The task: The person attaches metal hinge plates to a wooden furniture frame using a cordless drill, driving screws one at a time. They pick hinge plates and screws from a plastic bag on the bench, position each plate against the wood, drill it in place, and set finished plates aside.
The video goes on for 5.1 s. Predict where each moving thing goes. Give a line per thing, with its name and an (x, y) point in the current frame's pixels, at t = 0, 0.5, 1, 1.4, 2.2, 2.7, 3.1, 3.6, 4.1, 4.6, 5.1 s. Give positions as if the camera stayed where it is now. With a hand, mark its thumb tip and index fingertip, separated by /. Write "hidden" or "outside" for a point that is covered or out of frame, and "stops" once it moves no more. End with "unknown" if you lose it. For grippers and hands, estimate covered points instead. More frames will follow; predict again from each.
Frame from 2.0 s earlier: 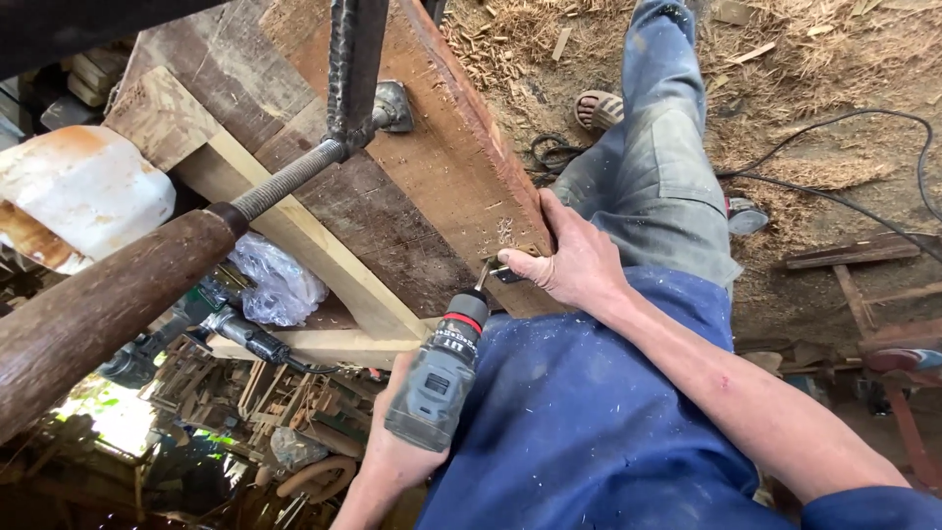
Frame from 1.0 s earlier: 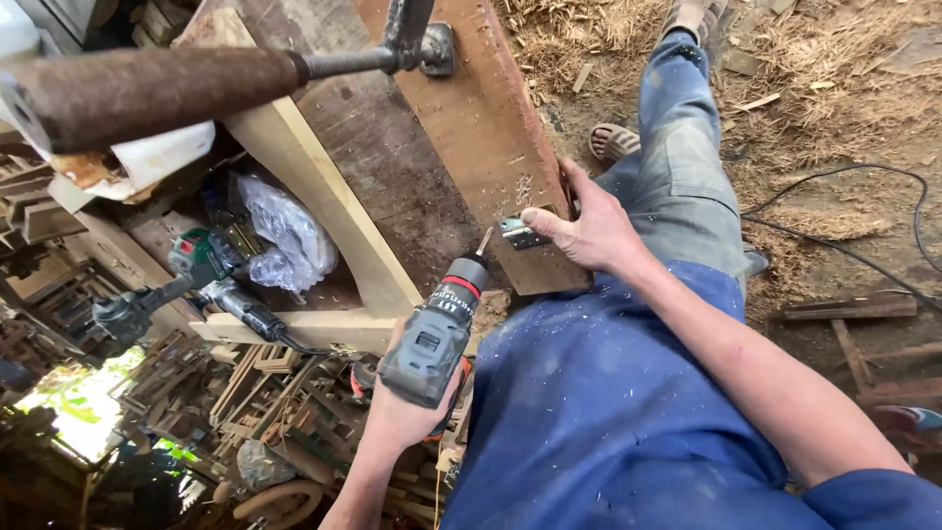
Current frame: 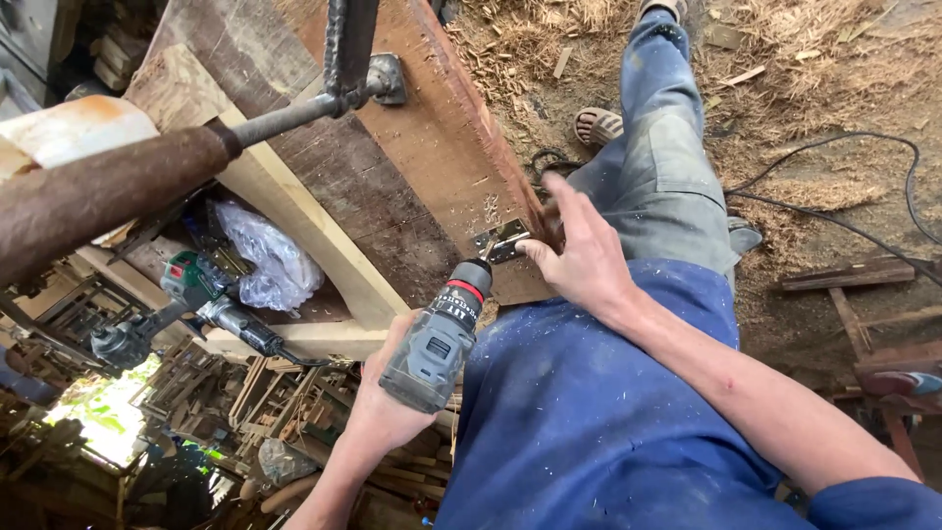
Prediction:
grey and orange cordless drill: (436, 346) (439, 348) (435, 347) (441, 343) (427, 378) (452, 384) (461, 371) (459, 354) (451, 349) (461, 359) (463, 357)
brass hinge: (502, 241) (502, 240) (503, 236) (500, 234) (512, 225) (518, 232) (518, 236) (520, 236) stops
left hand: (445, 378)/(430, 315) (448, 377)/(431, 322) (446, 374)/(430, 310) (447, 369)/(433, 312) (457, 393)/(427, 370) (475, 406)/(441, 364) (478, 396)/(452, 347) (471, 382)/(451, 325) (461, 372)/(441, 319) (469, 381)/(449, 325) (475, 378)/(452, 326)
right hand: (527, 249)/(540, 189) (526, 242)/(524, 181) (526, 240)/(528, 180) (524, 238)/(524, 177) (509, 246)/(546, 249) (520, 247)/(520, 197) (520, 231)/(546, 181) (519, 239)/(541, 215) (528, 235)/(564, 233) stops

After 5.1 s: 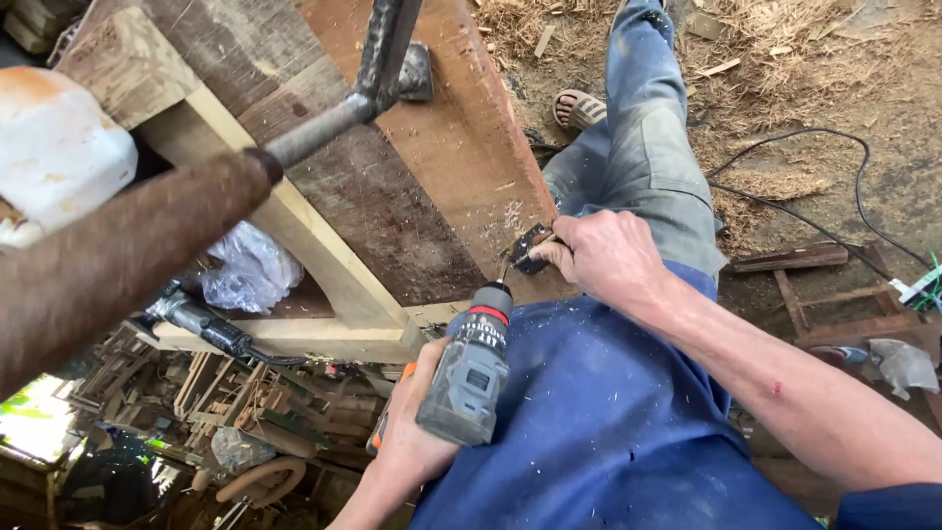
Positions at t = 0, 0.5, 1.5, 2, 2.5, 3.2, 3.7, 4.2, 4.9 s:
grey and orange cordless drill: (467, 378) (474, 395) (487, 382) (491, 378) (495, 380) (318, 491) (290, 438) (296, 445) (296, 445)
brass hinge: (531, 249) (530, 243) (528, 238) (527, 236) (533, 238) (574, 440) outside outside (431, 460)
left hand: (482, 402)/(452, 344) (490, 415)/(463, 361) (498, 404)/(473, 347) (500, 406)/(473, 341) (504, 401)/(481, 340) (380, 402)/(371, 392) (338, 332)/(328, 331) (404, 410)/(383, 392) (439, 466)/(435, 469)
right hand: (539, 250)/(572, 247) (540, 240)/(576, 241) (541, 237)/(571, 236) (538, 236)/(568, 235) (541, 230)/(574, 228) (601, 480)/(600, 441) outside outside (550, 397)/(554, 400)

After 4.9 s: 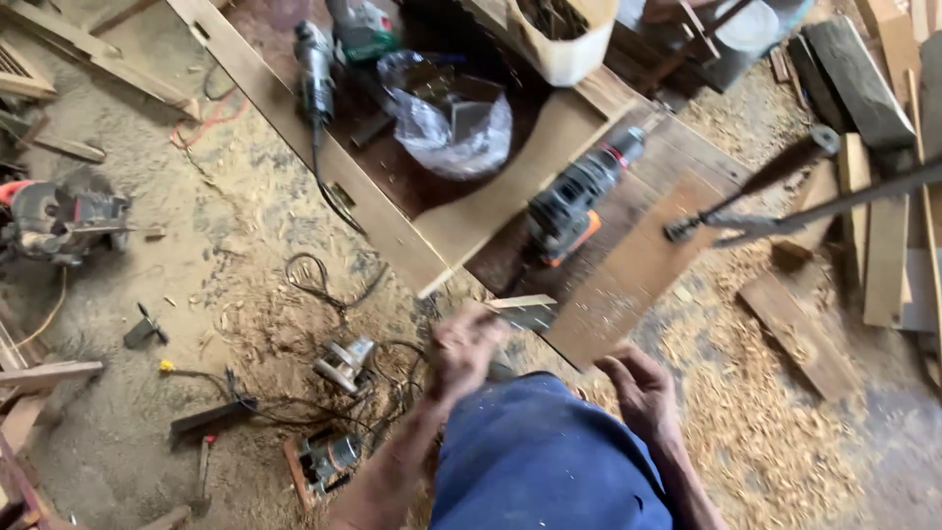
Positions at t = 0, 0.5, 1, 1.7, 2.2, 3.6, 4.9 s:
brass hinge: (523, 311) (377, 131) hidden hidden hidden hidden hidden
left hand: (493, 326)/(500, 321) (363, 143)/(362, 129) (462, 150)/(464, 154) (464, 168)/(466, 169) (453, 168)/(463, 169) (533, 331)/(537, 312) (476, 220)/(474, 198)
right hand: (603, 363)/(598, 368) (652, 397)/(647, 411) (620, 490)/(628, 492) (606, 467)/(608, 465) (598, 466)/(601, 463) (555, 320)/(535, 311) (650, 352)/(640, 353)

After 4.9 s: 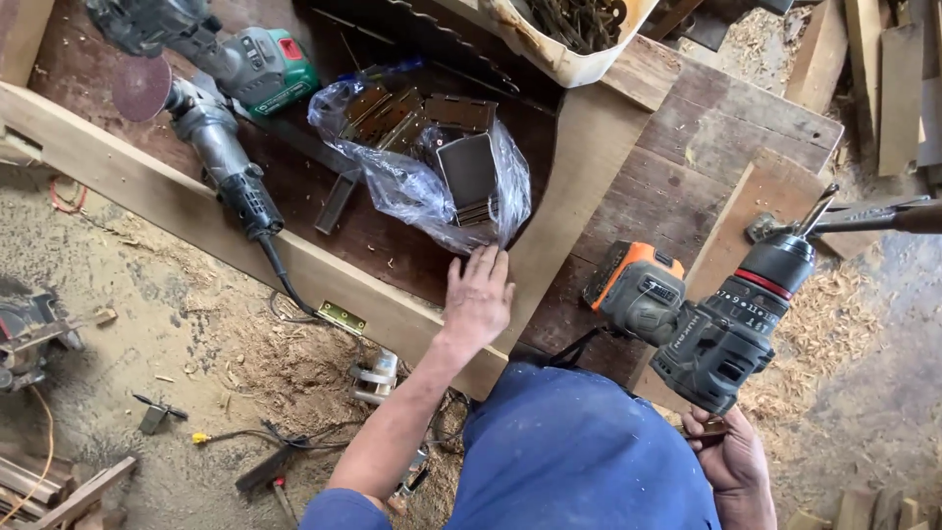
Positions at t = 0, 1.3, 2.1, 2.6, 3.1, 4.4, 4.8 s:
brass hinge: (709, 433) (704, 435) (698, 431) (693, 430) (691, 427) stops
left hand: (512, 285)/(502, 251) (478, 192)/(470, 194) (467, 198)/(477, 196) (462, 187)/(469, 189) (479, 203)/(469, 199) (471, 193)/(463, 174) (466, 185)/(459, 164)
right hand: (722, 400)/(710, 401) (709, 401)/(703, 399) (707, 391)/(696, 382) (704, 392)/(695, 383) (701, 390)/(693, 381) (694, 393)/(689, 388) (688, 393)/(686, 390)

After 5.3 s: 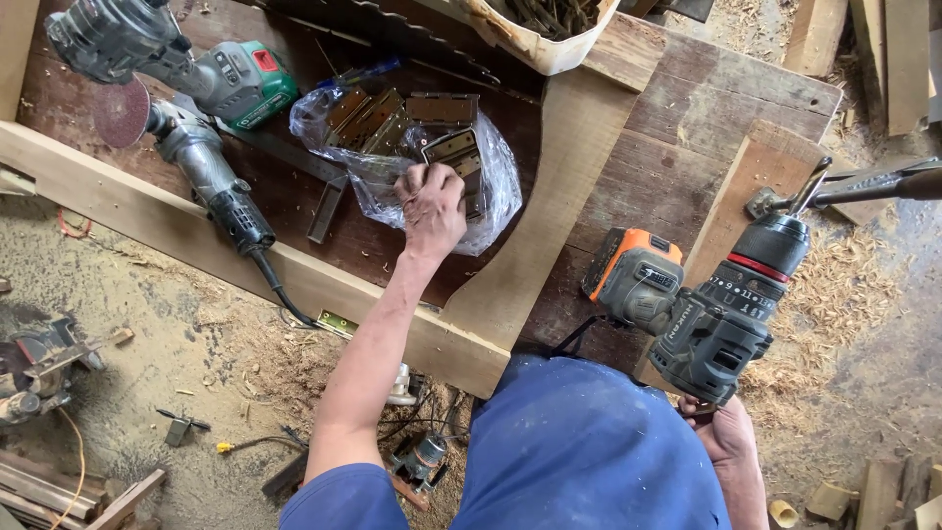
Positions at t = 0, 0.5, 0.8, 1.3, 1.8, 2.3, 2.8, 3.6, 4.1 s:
brass hinge: (701, 411) (707, 406) (706, 404) (707, 407) (706, 408) (703, 411) (693, 406) (689, 420) (710, 455)
folded brass hinge: hidden (418, 158) (455, 162) (457, 163) (459, 164) (462, 165) (476, 201) (502, 266) (502, 266)
left hand: (458, 192)/(458, 190) (415, 170)/(408, 165) (448, 174)/(453, 158) (478, 207)/(470, 207) (465, 201)/(464, 198) (449, 171)/(447, 174) (456, 206)/(462, 210) (675, 443)/(679, 422) (700, 472)/(693, 454)
right hand: (705, 381)/(700, 378) (708, 379)/(705, 375) (711, 373)/(707, 373) (712, 375)/(708, 377) (711, 378)/(704, 377) (702, 383)/(703, 380) (709, 373)/(695, 370) (724, 416)/(707, 387) (730, 461)/(726, 418)

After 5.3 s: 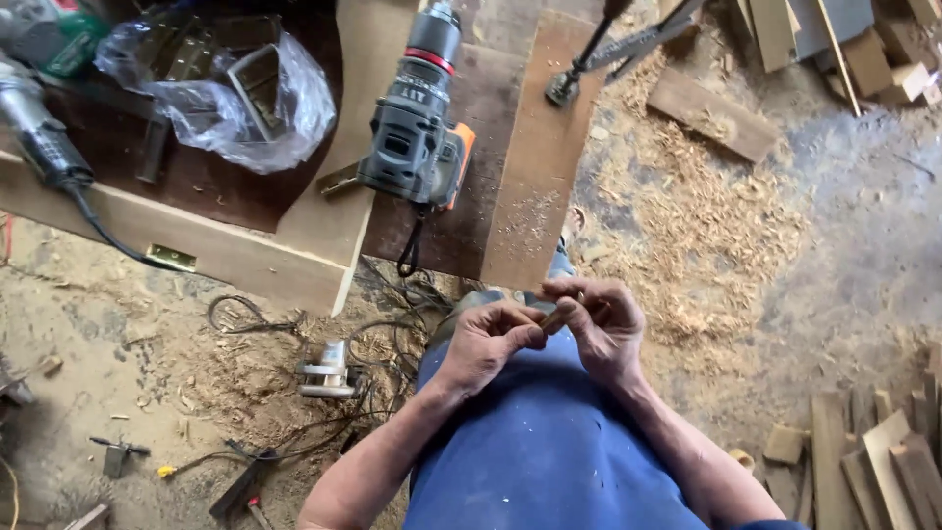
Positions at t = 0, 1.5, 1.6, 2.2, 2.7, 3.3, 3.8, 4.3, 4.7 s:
grey and orange cordless drill: (414, 135) (405, 176) (452, 179) (515, 255) (539, 235) (550, 238) (528, 263) (549, 240) (538, 255)
brass hinge: (558, 317) (533, 268) (533, 264) (520, 265) (512, 271) (503, 273) (502, 278) (504, 277) (509, 269)
left hand: (549, 333)/(540, 330) (365, 186)/(391, 167) (372, 221)/(402, 185) (454, 341)/(462, 274) (462, 323)/(477, 259) (482, 299)/(486, 254) (480, 318)/(463, 274) (486, 306)/(483, 261) (474, 327)/(468, 275)
right hand: (561, 300)/(578, 301) (543, 258)/(547, 267) (536, 259)/(542, 274) (519, 256)/(527, 275) (516, 262)/(522, 281) (510, 265)/(517, 286) (512, 266)/(520, 290) (514, 265)/(521, 291) (520, 262)/(529, 285)

